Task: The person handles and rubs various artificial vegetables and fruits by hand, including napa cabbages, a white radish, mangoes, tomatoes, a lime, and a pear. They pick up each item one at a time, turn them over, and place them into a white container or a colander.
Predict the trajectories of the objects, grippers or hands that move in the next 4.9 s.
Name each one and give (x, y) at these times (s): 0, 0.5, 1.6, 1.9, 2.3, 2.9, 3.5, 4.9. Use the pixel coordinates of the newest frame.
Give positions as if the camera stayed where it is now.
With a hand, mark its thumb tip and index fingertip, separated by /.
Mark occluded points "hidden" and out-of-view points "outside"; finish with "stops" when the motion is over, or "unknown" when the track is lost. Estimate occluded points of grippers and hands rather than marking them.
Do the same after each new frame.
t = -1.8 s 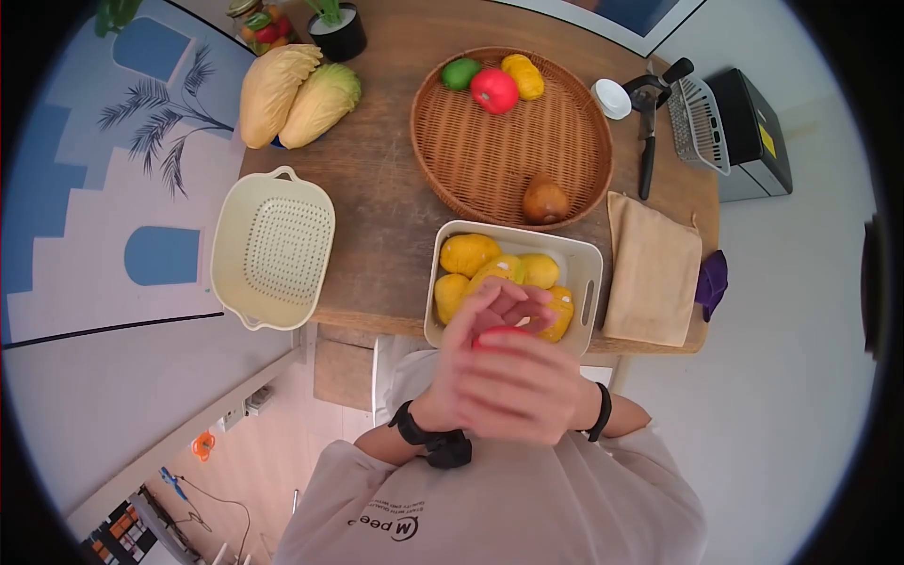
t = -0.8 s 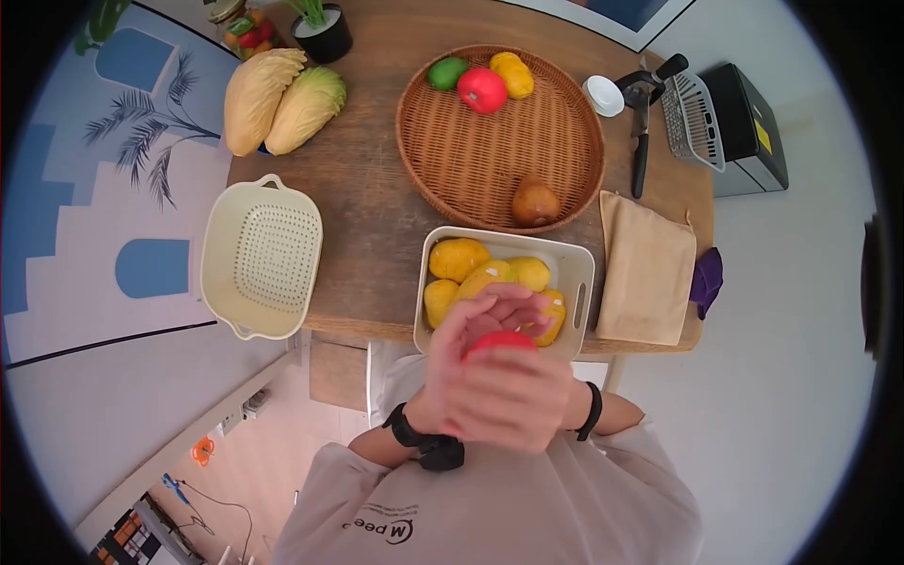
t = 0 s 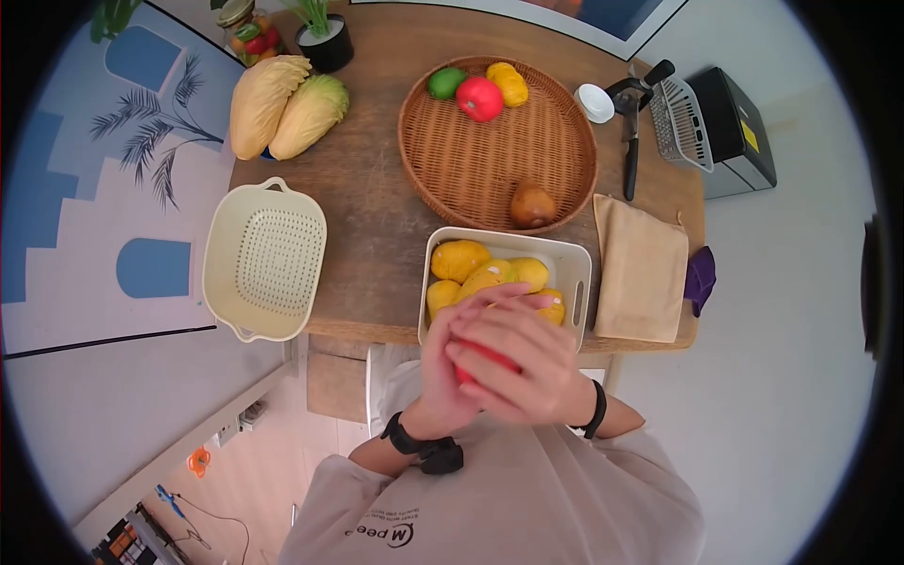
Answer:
red tomato: (487, 360) (495, 348) (270, 271) (271, 269) (272, 233) stops
red tomato: (479, 99) (479, 99) (479, 99) (479, 99) (473, 100) (567, 227) (552, 340) (500, 373)
left hand: (481, 319)/(508, 283) (465, 308)/(515, 280) (285, 271)/(253, 239) (305, 271)/(281, 247) (498, 392)/(508, 381) (529, 321)/(563, 315) (528, 300)/(554, 299) (476, 343)/(505, 327)
right hand: (471, 370)/(463, 341) (479, 368)/(471, 338) (531, 272)/(528, 256) (553, 200)/(554, 171) (468, 120)/(457, 73) (547, 244)/(565, 195) (538, 342)/(556, 324) (482, 398)/(490, 377)

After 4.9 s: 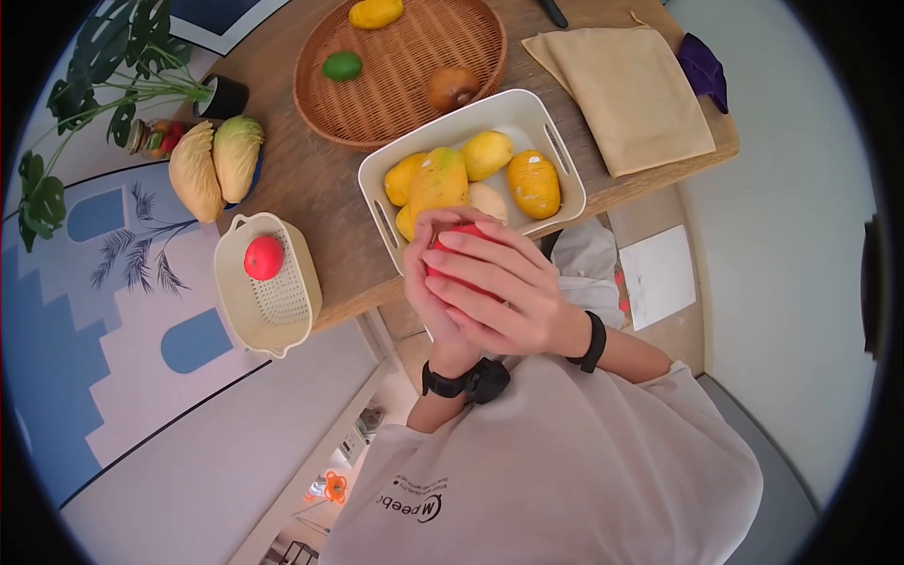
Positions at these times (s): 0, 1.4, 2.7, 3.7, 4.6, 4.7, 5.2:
red tomato: (465, 266) (508, 213) (507, 236) (493, 227) (501, 236) (497, 251) (491, 223)
left hand: (419, 246)/(445, 213) (468, 201)/(515, 165) (474, 220)/(499, 191) (448, 216)/(491, 188) (452, 210)/(491, 204) (452, 208)/(495, 206) (439, 216)/(477, 194)
right hand: (459, 303)/(443, 275) (506, 219)/(498, 197) (509, 268)/(485, 214) (505, 218)/(485, 180) (474, 268)/(469, 238) (468, 273)/(469, 255) (482, 240)/(479, 215)

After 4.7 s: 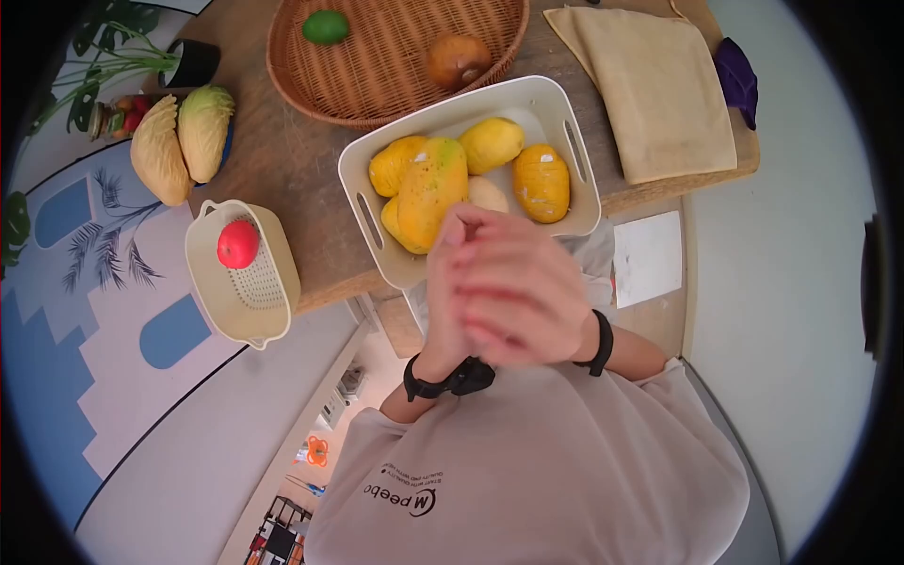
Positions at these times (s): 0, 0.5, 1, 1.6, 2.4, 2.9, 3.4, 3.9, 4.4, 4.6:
red tomato: (501, 297) (502, 271) (500, 292) (488, 291) (484, 296) (480, 296) (468, 280) (480, 292) (486, 314) (470, 308)
left hand: (451, 230)/(501, 226) (435, 245)/(481, 211) (477, 246)/(519, 225) (455, 254)/(503, 231) (429, 251)/(482, 236) (424, 259)/(484, 234) (417, 247)/(478, 222) (420, 256)/(457, 225) (434, 247)/(482, 244) (430, 251)/(479, 243)
right hand: (466, 316)/(469, 299) (487, 292)/(487, 263) (473, 325)/(464, 313) (470, 311)/(460, 292) (472, 330)/(459, 318) (470, 307)/(459, 281) (477, 342)/(450, 309) (456, 334)/(444, 271) (466, 365)/(454, 325) (460, 358)/(446, 335)

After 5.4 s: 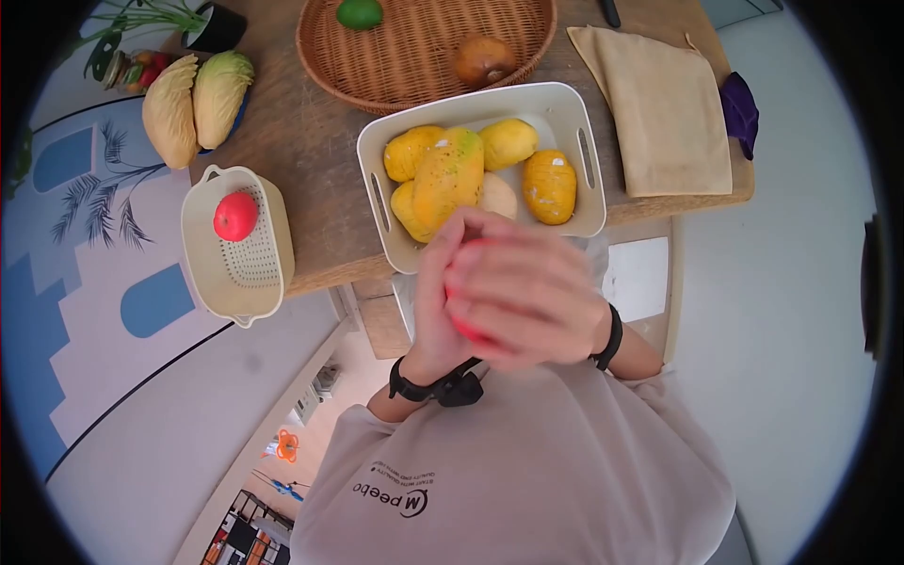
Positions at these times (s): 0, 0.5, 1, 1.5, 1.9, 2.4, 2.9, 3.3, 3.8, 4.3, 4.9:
red tomato: (494, 292) (477, 290) (465, 284) (446, 325) (420, 330) (399, 322) (394, 345) (387, 340) (377, 341) (368, 311) (423, 295)
left hand: (442, 225)/(499, 228) (449, 241)/(498, 223) (424, 236)/(473, 220) (421, 230)/(474, 229) (418, 239)/(459, 244) (404, 231)/(448, 238) (408, 226)/(444, 229) (409, 236)/(439, 232) (402, 242)/(464, 230) (374, 240)/(438, 204) (398, 230)/(474, 188)
right hand: (470, 342)/(464, 299) (454, 322)/(443, 280) (457, 313)/(457, 268) (457, 380)/(443, 353) (461, 369)/(447, 370) (462, 348)/(432, 338) (447, 365)/(426, 345) (440, 355)/(418, 306) (481, 327)/(427, 321) (471, 301)/(435, 269) (480, 285)/(466, 235)

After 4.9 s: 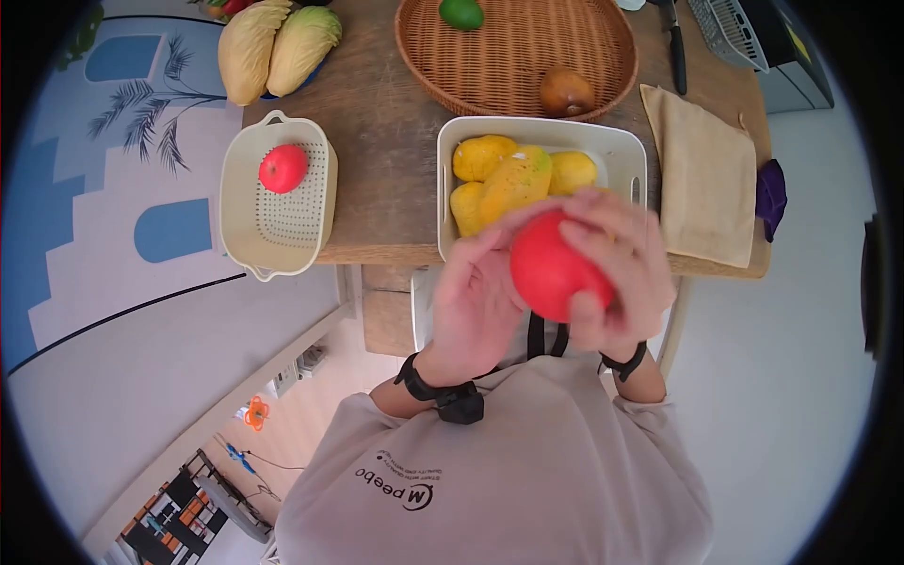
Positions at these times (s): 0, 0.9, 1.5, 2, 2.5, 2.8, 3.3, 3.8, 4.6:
red tomato: (562, 267) (499, 298) (487, 287) (440, 280) (355, 310) (305, 287) (246, 204) (276, 214) (276, 214)
green lime: (460, 13) (460, 13) (460, 13) (460, 13) (460, 13) (460, 13) (447, 18) (579, 172) (579, 231)
left hand: (481, 220)/(553, 202) (455, 247)/(519, 220) (422, 252)/(482, 206) (364, 251)/(413, 225) (313, 258)/(342, 236) (261, 260)/(289, 230) (256, 188)/(241, 174) (553, 288)/(572, 288) (558, 211)/(574, 196)
right hand: (552, 286)/(553, 239) (477, 356)/(462, 338) (463, 349)/(451, 329) (394, 320)/(373, 297) (305, 320)/(285, 290) (318, 243)/(301, 192) (455, 37)/(433, 8) (542, 179)/(554, 136) (572, 222)/(580, 196)

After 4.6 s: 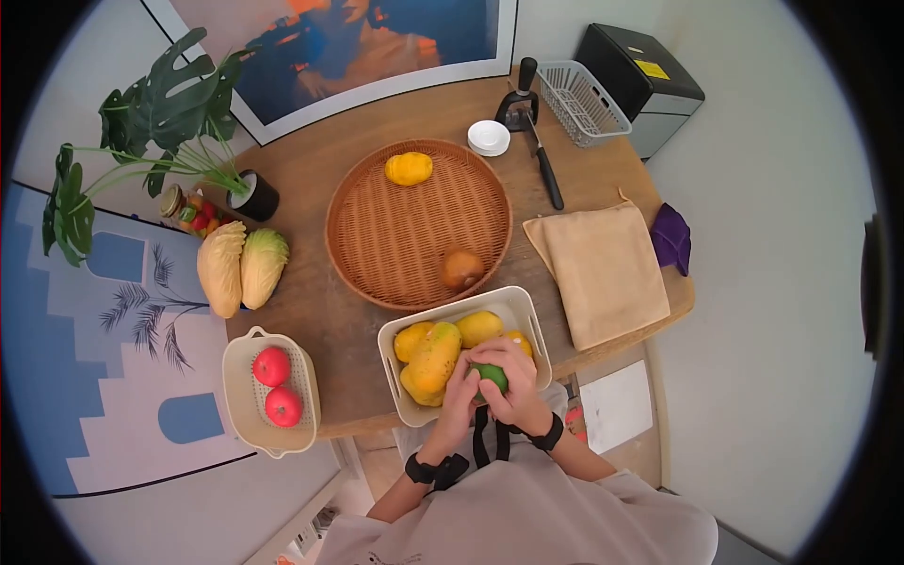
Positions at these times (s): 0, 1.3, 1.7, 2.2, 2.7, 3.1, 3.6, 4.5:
green lime: (489, 377) (500, 380) (485, 413) (458, 417) (466, 403) (459, 414) (441, 442) (442, 416)
left hand: (471, 368)/(485, 348) (466, 358)/(496, 353) (458, 369)/(488, 372) (427, 380)/(467, 374) (434, 389)/(456, 369) (426, 391)/(453, 389) (428, 416)/(446, 401) (412, 389)/(441, 410)
right hand: (476, 378)/(478, 358) (480, 377)/(479, 357) (463, 414)/(461, 408) (447, 440)/(445, 417) (438, 400)/(440, 382) (442, 416)/(432, 390) (424, 458)/(417, 448) (425, 418)/(415, 400)

